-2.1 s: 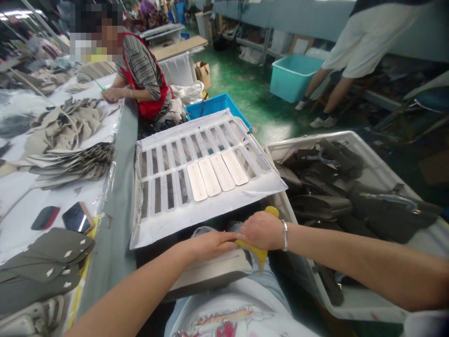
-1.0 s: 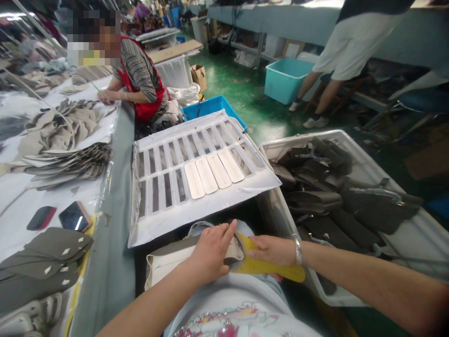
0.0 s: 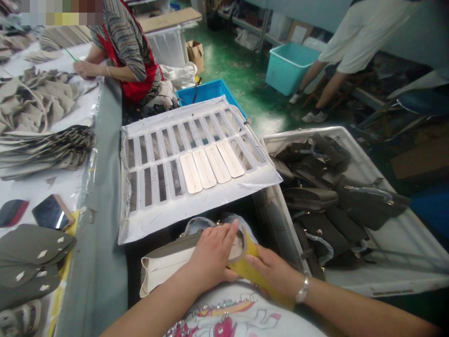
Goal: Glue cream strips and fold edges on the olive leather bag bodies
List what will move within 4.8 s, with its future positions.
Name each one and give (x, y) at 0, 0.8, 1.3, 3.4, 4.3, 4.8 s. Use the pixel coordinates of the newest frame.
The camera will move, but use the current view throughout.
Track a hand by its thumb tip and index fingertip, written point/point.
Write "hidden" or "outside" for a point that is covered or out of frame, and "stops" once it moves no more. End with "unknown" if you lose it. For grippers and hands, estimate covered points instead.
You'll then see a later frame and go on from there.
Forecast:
yellow plastic scraper: (255, 270) (274, 253) (256, 219) (135, 251) (137, 250) (137, 247)
olive leather bag body with handles: (188, 262) (185, 271) (185, 267) hidden (191, 258) (189, 256)
left hand: (239, 276)/(237, 223) (236, 279)/(230, 235) (236, 272)/(231, 233) unknown
right hand: (244, 256)/(246, 258) (265, 245)/(260, 231) (240, 219)/(239, 212) (110, 268)/(130, 252) stops

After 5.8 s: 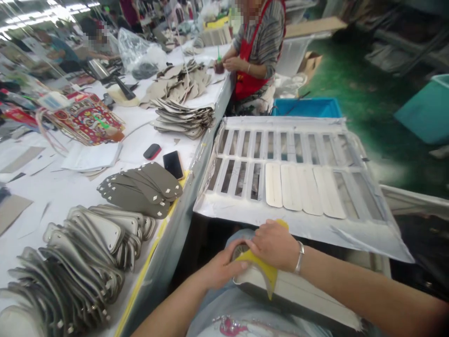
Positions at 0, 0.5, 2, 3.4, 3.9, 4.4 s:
yellow plastic scraper: (268, 257) (329, 310) (225, 327) (247, 298) (276, 322) outside
olive leather bag body with handles: (295, 295) (280, 284) (298, 314) (310, 291) (310, 294) (303, 301)
left hand: (245, 262)/(247, 242) (240, 255)/(249, 248) (218, 257)/(245, 254) (248, 245)/(251, 246) (268, 263)/(263, 257) (230, 248)/(244, 240)
right hand: (248, 241)/(260, 247) (325, 277)/(313, 280) (225, 318)/(226, 323) (247, 296)/(239, 315) unknown

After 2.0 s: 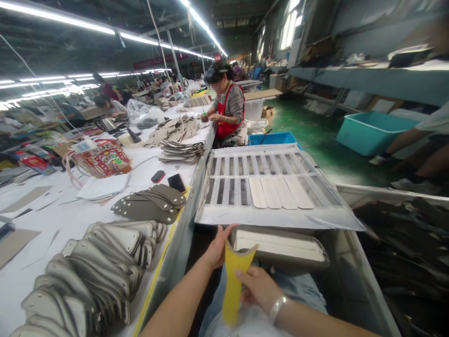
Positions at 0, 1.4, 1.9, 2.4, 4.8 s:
yellow plastic scraper: (234, 279) (247, 257) (266, 260) (291, 264) hidden
olive leather bag body with handles: (278, 249) (286, 241) (288, 246) (281, 245) (278, 246)
left hand: (222, 224)/(240, 225) (241, 219)/(245, 224) (257, 230)/(254, 231) (229, 219)/(239, 220) unknown
right hand: (233, 270)/(235, 279) (246, 252)/(243, 273) unknown

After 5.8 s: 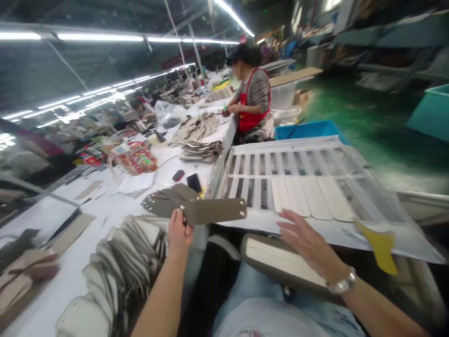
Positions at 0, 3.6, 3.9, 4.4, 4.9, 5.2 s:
olive leather bag body with handles: (291, 265) (289, 248) (288, 246) (296, 253) (300, 254) (301, 251)
right hand: (281, 231)/(279, 215) (346, 276)/(365, 299) (353, 277)/(368, 293) (363, 285)/(376, 300) (364, 287)/(373, 302) (366, 284)/(377, 302)

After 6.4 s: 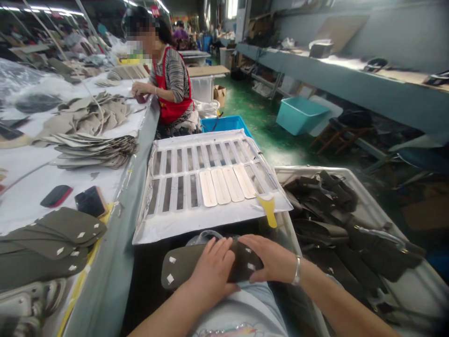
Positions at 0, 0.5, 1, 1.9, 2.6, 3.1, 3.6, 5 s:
olive leather bag body with handles: (209, 249) (207, 250) (211, 248) (214, 247) (196, 255) (194, 247) (203, 255) (212, 255)
olive oval leather base panel with studs: (210, 264) (209, 264) (211, 265) (215, 262) (199, 262) (196, 262) (203, 265) (213, 265)
left hand: (234, 287)/(232, 260) (238, 278)/(242, 247) (249, 275)/(248, 243) (184, 261)/(179, 251) (158, 268)/(149, 273) (159, 271)/(149, 273) (193, 288)/(193, 249) (182, 256)/(185, 247)
right hand: (253, 283)/(237, 241) (255, 263)/(249, 238) (257, 259)/(265, 271) (239, 262)/(243, 233) (180, 287)/(169, 258) (214, 290)/(198, 269) (216, 281)/(211, 244) (214, 254)/(215, 246)

